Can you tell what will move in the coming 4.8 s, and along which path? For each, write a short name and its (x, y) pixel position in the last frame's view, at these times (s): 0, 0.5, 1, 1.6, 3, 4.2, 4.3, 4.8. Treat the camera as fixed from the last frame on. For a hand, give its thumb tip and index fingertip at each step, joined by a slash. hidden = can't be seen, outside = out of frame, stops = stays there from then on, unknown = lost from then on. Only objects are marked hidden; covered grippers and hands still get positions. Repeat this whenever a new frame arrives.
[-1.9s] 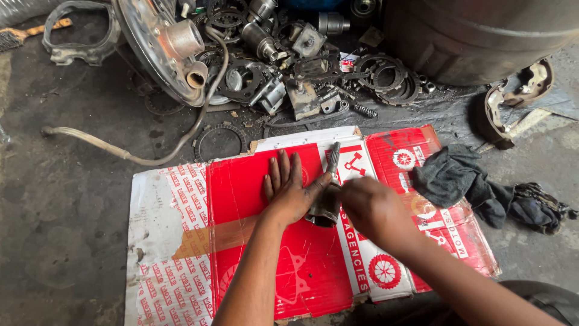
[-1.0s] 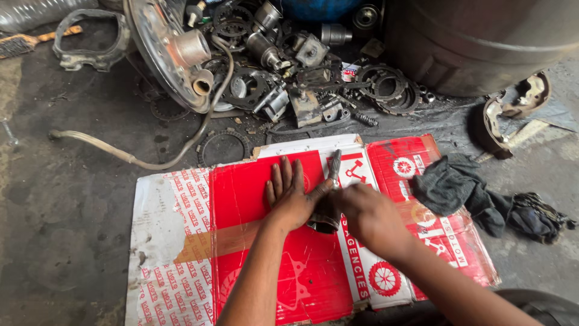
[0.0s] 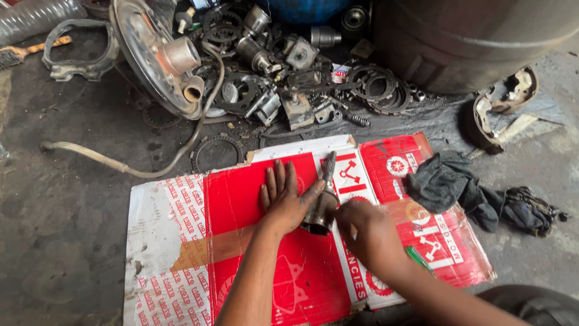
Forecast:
metal CV joint housing with splined shaft: (323, 204) (324, 200) (323, 203) (321, 203) (318, 205) (320, 208) (320, 209) (326, 176)
small dark piece of sandpaper: (332, 213) (341, 202) (358, 210) (363, 250) hidden hidden hidden hidden
grey-green cloth rag: (451, 186) (451, 186) (451, 186) (451, 186) (386, 194) (368, 204) (367, 204) (360, 205)
left hand: (323, 184)/(287, 161) (320, 183)/(289, 161) (320, 185)/(287, 162) (318, 185)/(286, 161) stops
right hand: (340, 218)/(336, 214) (339, 212)/(344, 212) (364, 202)/(359, 200) (362, 251)/(359, 233) (342, 213)/(339, 201) (339, 236)/(345, 234) (341, 235)/(346, 233) (341, 270)/(345, 270)

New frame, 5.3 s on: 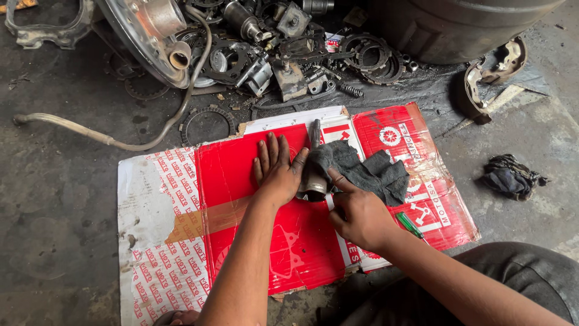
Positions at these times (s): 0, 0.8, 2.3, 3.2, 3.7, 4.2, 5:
metal CV joint housing with splined shaft: (315, 179) (311, 179) (319, 169) (316, 169) (318, 167) stops
small dark piece of sandpaper: hidden hidden (363, 219) (368, 184) (353, 176) (354, 173) (352, 171)
grey-green cloth rag: (361, 172) (359, 169) (453, 153) (457, 153) stops
left hand: (305, 152)/(280, 135) (300, 149)/(279, 133) (307, 150)/(281, 132) (317, 166)/(281, 133) (309, 162)/(284, 130) (314, 165)/(285, 131) (275, 132)/(285, 128)
right hand: (337, 214)/(343, 214) (331, 211)/(341, 210) (479, 129)/(487, 137) (367, 196)/(373, 191) (354, 180)/(353, 173) stops

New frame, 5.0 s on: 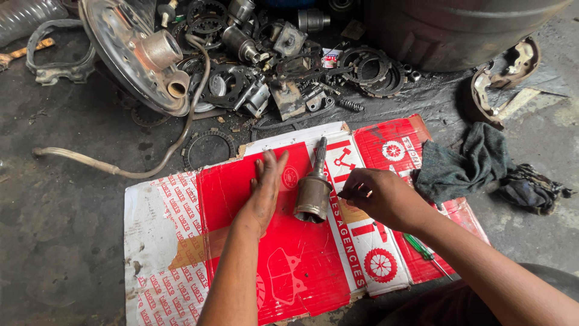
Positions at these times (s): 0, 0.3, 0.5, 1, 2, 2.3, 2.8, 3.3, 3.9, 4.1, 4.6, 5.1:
metal CV joint housing with splined shaft: (314, 191) (314, 191) (314, 191) (314, 191) (315, 195) (310, 196) (309, 197) (308, 202) (301, 199) (300, 201) (304, 200) (306, 199)
small dark piece of sandpaper: (350, 193) (357, 189) (359, 184) (362, 182) (350, 195) (350, 196) (329, 206) (326, 199) (318, 208) (312, 207) (318, 196) (321, 198)
left hand: (267, 161)/(282, 151) (201, 150)/(268, 123) (201, 139)/(285, 111) (297, 159)/(291, 166) (318, 181)/(299, 190) (306, 182)/(296, 192) (304, 183)/(302, 187) (309, 186)/(306, 190) (293, 182)/(293, 181) (312, 182)/(291, 194) (318, 184)/(294, 196) (318, 182)/(296, 194)
right hand: (350, 201)/(350, 193) (355, 195)/(356, 188) (356, 193)/(358, 183) (360, 191)/(360, 182) (348, 202)/(347, 195) (347, 204)/(346, 197) (330, 213)/(332, 208) (325, 202)/(334, 199) (320, 215)/(317, 206) (318, 215)/(310, 206) (324, 204)/(321, 197) (322, 204)/(319, 196)

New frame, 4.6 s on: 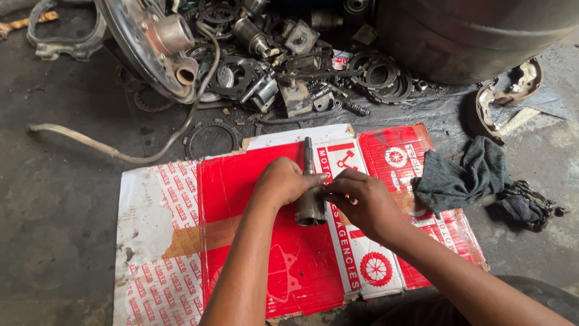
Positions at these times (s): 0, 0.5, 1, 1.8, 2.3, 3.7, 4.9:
small dark piece of sandpaper: (326, 193) (327, 195) (324, 201) (322, 190) (326, 192) (326, 209) (325, 205)
right hand: (332, 201)/(329, 194) (329, 201)/(326, 193) (327, 206)/(329, 198) (328, 198)/(330, 196) (330, 199)/(332, 194) (331, 196)/(336, 198) (326, 201)/(332, 214)

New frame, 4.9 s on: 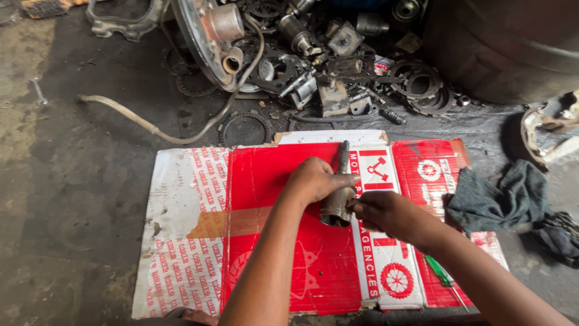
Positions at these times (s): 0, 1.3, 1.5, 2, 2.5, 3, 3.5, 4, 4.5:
small dark piece of sandpaper: (352, 206) (358, 191) (354, 210) (353, 214) (359, 192) (360, 192) (362, 194) (349, 201) (356, 208)
right hand: (353, 202)/(357, 216) (363, 199)/(356, 206) (359, 203)/(361, 211) (357, 202)/(354, 214) (362, 195)/(359, 205) (370, 193)/(366, 196) (381, 192)/(366, 188) (361, 210)/(362, 200) (361, 206)/(363, 208)

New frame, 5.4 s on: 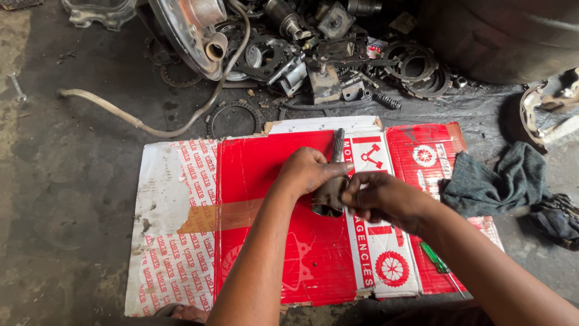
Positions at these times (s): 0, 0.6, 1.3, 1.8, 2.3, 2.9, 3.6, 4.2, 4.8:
small dark piece of sandpaper: (345, 196) (341, 195) (340, 185) (343, 199) (345, 184) (341, 194) (348, 181) (348, 182) (342, 184)
right hand: (347, 195)/(355, 196) (347, 187)/(355, 188) (347, 184)/(353, 187) (353, 183)/(357, 187) (349, 180)/(357, 185) (351, 182)/(356, 185) (352, 182)/(356, 186) (355, 181)/(360, 186) (352, 182)/(355, 183)

